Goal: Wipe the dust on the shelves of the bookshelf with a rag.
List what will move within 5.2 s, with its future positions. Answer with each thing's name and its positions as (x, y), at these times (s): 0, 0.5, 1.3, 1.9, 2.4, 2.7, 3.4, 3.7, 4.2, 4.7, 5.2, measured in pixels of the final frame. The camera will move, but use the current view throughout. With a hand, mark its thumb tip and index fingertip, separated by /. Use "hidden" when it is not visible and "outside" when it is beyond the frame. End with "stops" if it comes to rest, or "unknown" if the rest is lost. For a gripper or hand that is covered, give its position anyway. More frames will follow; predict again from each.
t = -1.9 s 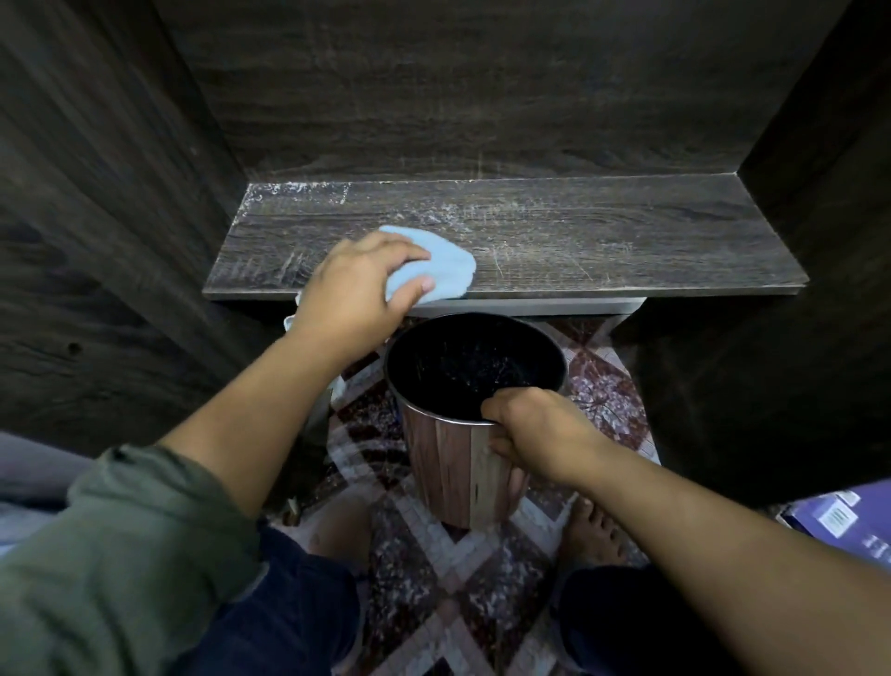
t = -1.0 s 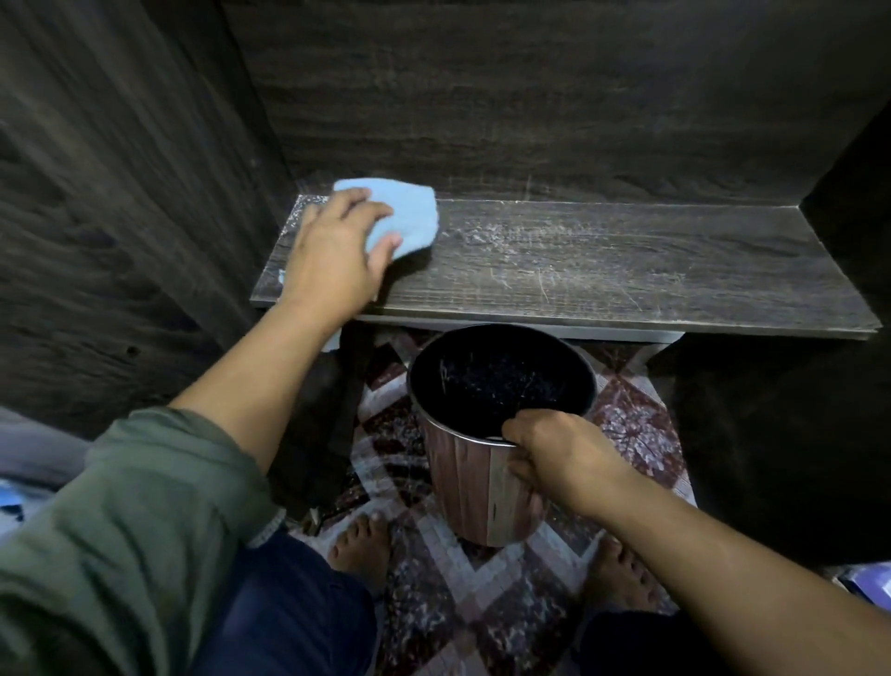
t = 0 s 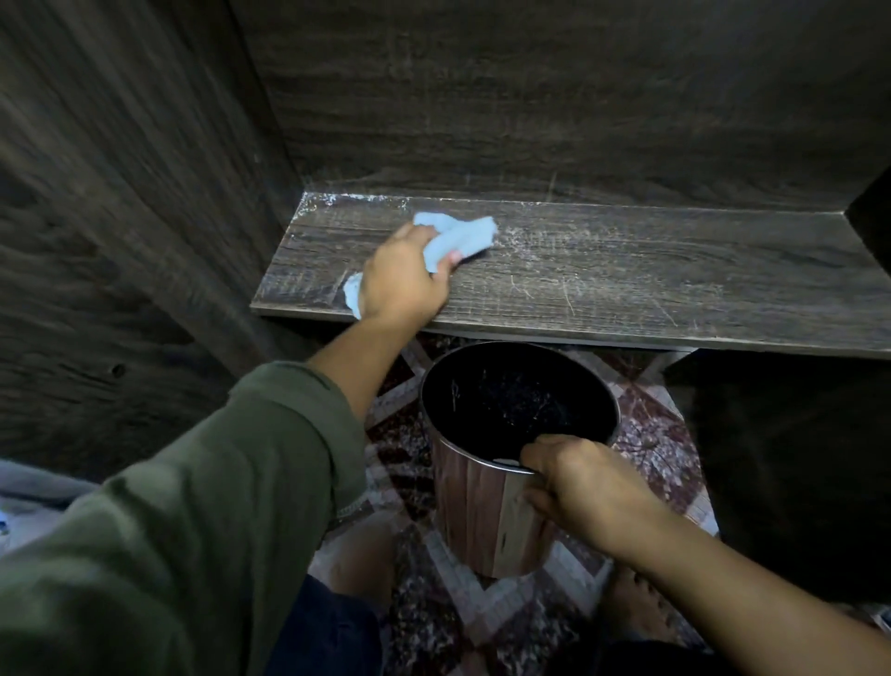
light blue rag: (440, 243) (378, 206) (507, 236) (440, 248) (545, 336) (500, 315) (499, 240) (537, 183) (529, 219) (497, 233) (515, 276)
wood-patterned waste bin: (511, 454) (516, 451) (524, 449) (527, 455) (531, 463) (541, 471) (542, 466) stops
left hand: (449, 249)/(433, 233) (404, 220)/(377, 204) (512, 244)/(506, 227) (453, 258)/(448, 238) (536, 348)/(546, 338) (503, 323)/(501, 299) (505, 241)/(489, 223) (536, 192)/(532, 163) (520, 227)/(528, 192) (489, 235)/(500, 199) (509, 280)/(524, 267)
right hand: (528, 488)/(530, 477) (534, 487)/(537, 476) (540, 483)/(544, 471) (546, 484)/(543, 466) (556, 489)/(548, 472) (562, 496)/(556, 478) (560, 487)/(555, 468) (560, 483)/(555, 464) (558, 479)/(554, 467) (559, 484)/(552, 464) (561, 487)/(552, 471)

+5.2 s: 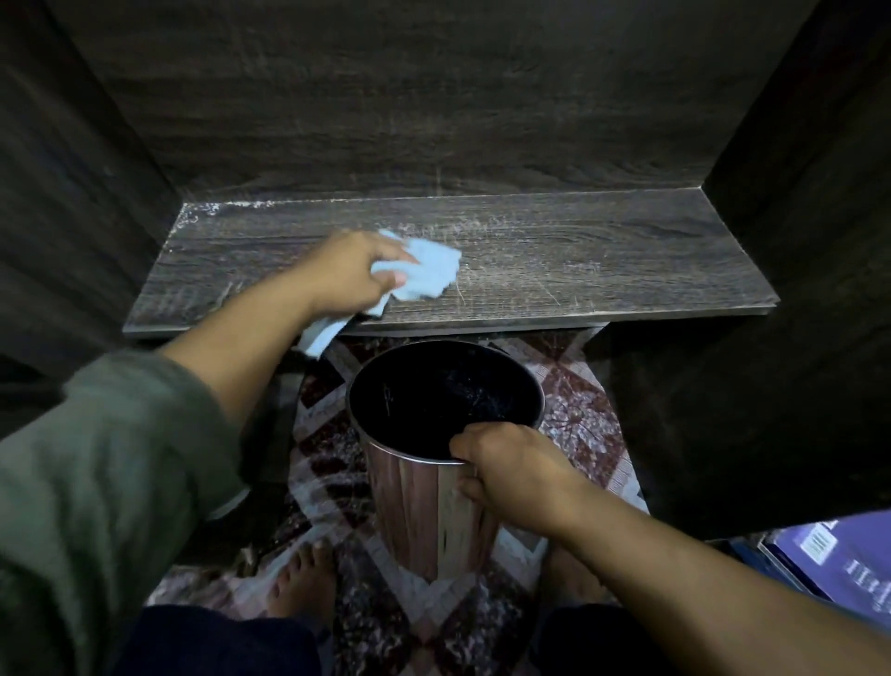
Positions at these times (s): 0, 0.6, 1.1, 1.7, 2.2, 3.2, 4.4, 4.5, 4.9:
light blue rag: (408, 272) (384, 256) (372, 314) (220, 241) (226, 217) (238, 205) (220, 229) (220, 238) (300, 237)
wood-patterned waste bin: (441, 453) (441, 450) (438, 454) (413, 439) (411, 441) (417, 437) stops
left hand: (401, 276)/(416, 262) (390, 270)/(395, 250) (367, 336)/(360, 282) (217, 247)/(204, 220) (242, 228)/(177, 194) (249, 214)/(215, 201) (219, 235)/(196, 226) (223, 248)/(200, 237) (279, 244)/(284, 213)
right hand: (463, 473)/(456, 458) (459, 464)/(455, 448) (457, 475)/(459, 461) (428, 458)/(430, 452) (425, 466)/(432, 458) (434, 466)/(435, 453) (436, 456)/(435, 444) stops

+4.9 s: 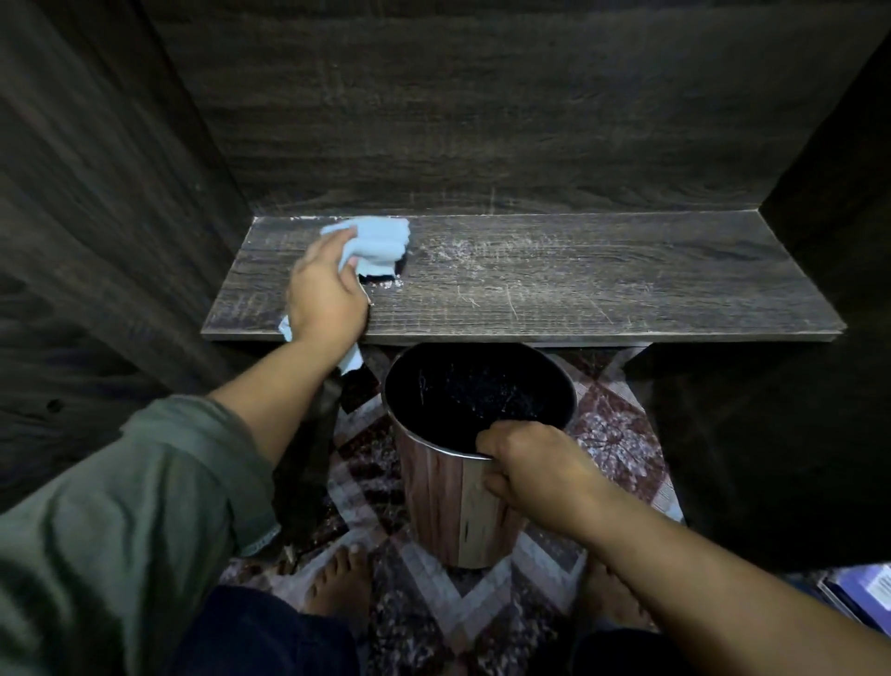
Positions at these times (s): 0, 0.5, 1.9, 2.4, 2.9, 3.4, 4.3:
light blue rag: (363, 251) (317, 248) (450, 332) (409, 272) (429, 344) (401, 297) (404, 260)
left hand: (345, 257)/(350, 228) (319, 261)/(302, 233) (435, 346)/(452, 333) (419, 291)/(396, 260) (420, 350)/(420, 314) (392, 301)/(386, 268) (408, 269)/(398, 251)
right hand: (488, 466)/(482, 453) (486, 475)/(484, 460) (495, 478)/(489, 465) (496, 473)/(490, 462) (502, 478)/(496, 465) (490, 469)/(483, 457) (486, 475)/(484, 464)

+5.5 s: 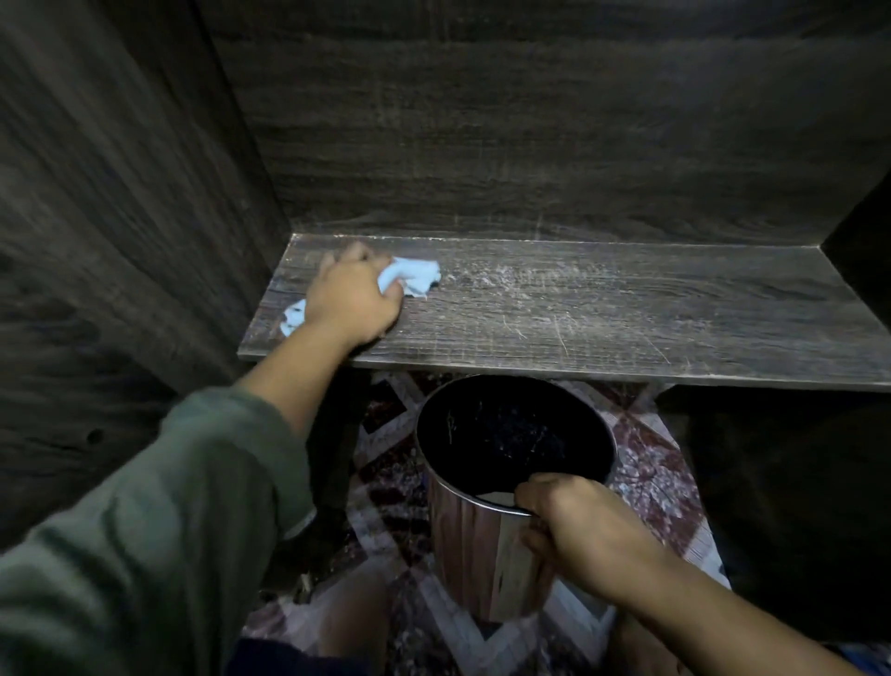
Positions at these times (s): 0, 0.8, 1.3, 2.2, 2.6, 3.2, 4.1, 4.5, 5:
light blue rag: (395, 277) (399, 269) (389, 251) (356, 243) (326, 230) (383, 216) (369, 270) (443, 264) (444, 291)
wood-patterned waste bin: (507, 492) (516, 493) (514, 492) (520, 494) (517, 491) (519, 493) (517, 489) (521, 488) (527, 494)
left hand: (398, 281)/(393, 269) (393, 267)/(384, 259) (393, 247)/(384, 231) (362, 244)/(346, 237) (330, 244)/(306, 216) (377, 218)/(378, 200) (378, 277)/(374, 257) (430, 255)/(441, 238) (438, 299)/(444, 283)
right hand: (524, 525)/(526, 512) (529, 519)/(529, 505) (528, 521)/(526, 508) (534, 519)/(536, 508) (531, 517)/(533, 506) (532, 527)/(543, 515) (533, 518)/(531, 511) (534, 514)/(534, 506) (545, 526)/(544, 510)

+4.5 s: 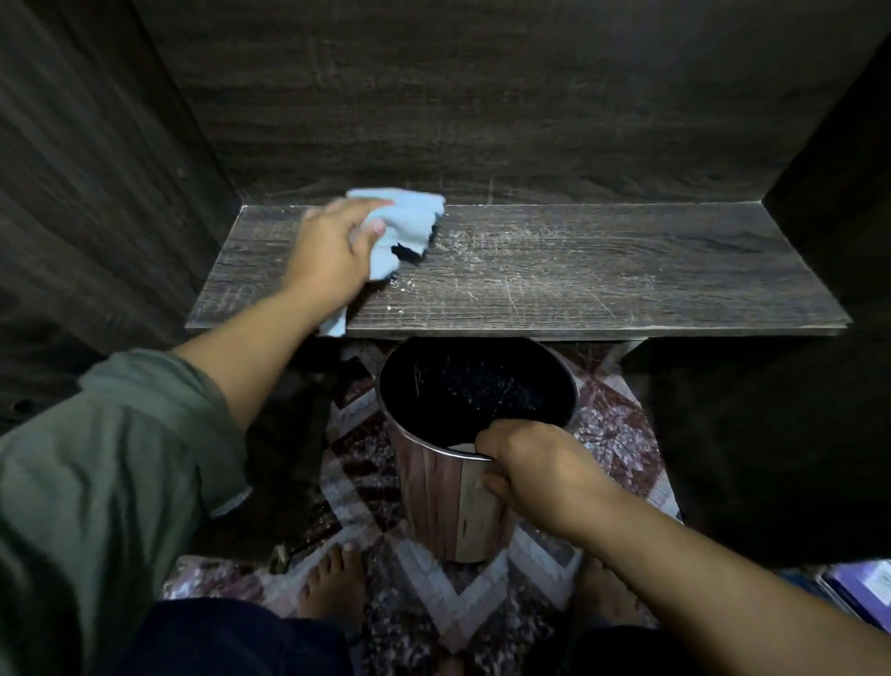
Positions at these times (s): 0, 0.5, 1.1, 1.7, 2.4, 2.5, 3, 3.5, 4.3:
light blue rag: (390, 229) (395, 257) (396, 269) (430, 201) (457, 238) (456, 260) (421, 211) (426, 338) (426, 344)
wood-patterned waste bin: (472, 443) (478, 448) (486, 458) stops
left hand: (375, 219)/(386, 203) (387, 265)/(395, 250) (392, 286)/(387, 258) (422, 206)/(417, 176) (463, 230)/(451, 206) (467, 255)/(459, 228) (412, 221)/(405, 186) (424, 334)/(433, 314) (425, 344)/(420, 318)
right hand: (484, 466)/(485, 459) (495, 477)/(494, 463) (501, 478)/(489, 456) (506, 467)/(501, 457) (504, 474)/(505, 463) (505, 473)/(506, 459) (504, 472)/(502, 454) (511, 476)/(504, 458) (499, 479)/(498, 464)

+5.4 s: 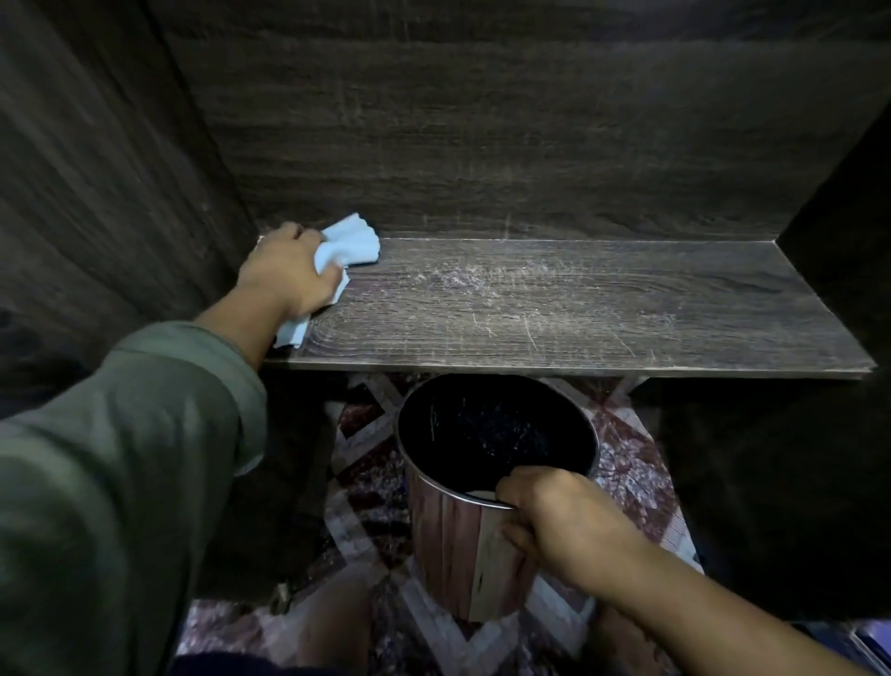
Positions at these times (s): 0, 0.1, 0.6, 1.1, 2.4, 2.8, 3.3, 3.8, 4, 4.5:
light blue rag: (338, 252) (353, 269) (312, 243) (347, 254) (388, 292) (441, 255) (468, 281) (439, 229) (452, 254) (461, 250)
wood-patterned waste bin: (489, 492) (488, 491) (492, 488) (489, 492) (507, 494) (514, 499) (514, 497) (510, 499) (513, 499) (521, 503)
left hand: (339, 261)/(318, 236) (352, 277)/(336, 258) (317, 245)/(308, 227) (346, 271)/(340, 253) (394, 309)/(393, 288) (429, 265)/(435, 236) (475, 288)/(460, 272) (443, 232)/(427, 205) (464, 266)/(447, 244) (464, 248)/(459, 228)
right hand: (510, 524)/(511, 511) (510, 524)/(509, 511) (507, 516)/(511, 506) (508, 521)/(510, 509) (531, 518)/(530, 505) (540, 530)/(536, 514) (541, 531)/(539, 518) (534, 529)/(533, 513) (538, 525)/(540, 518) (542, 524)/(541, 509)

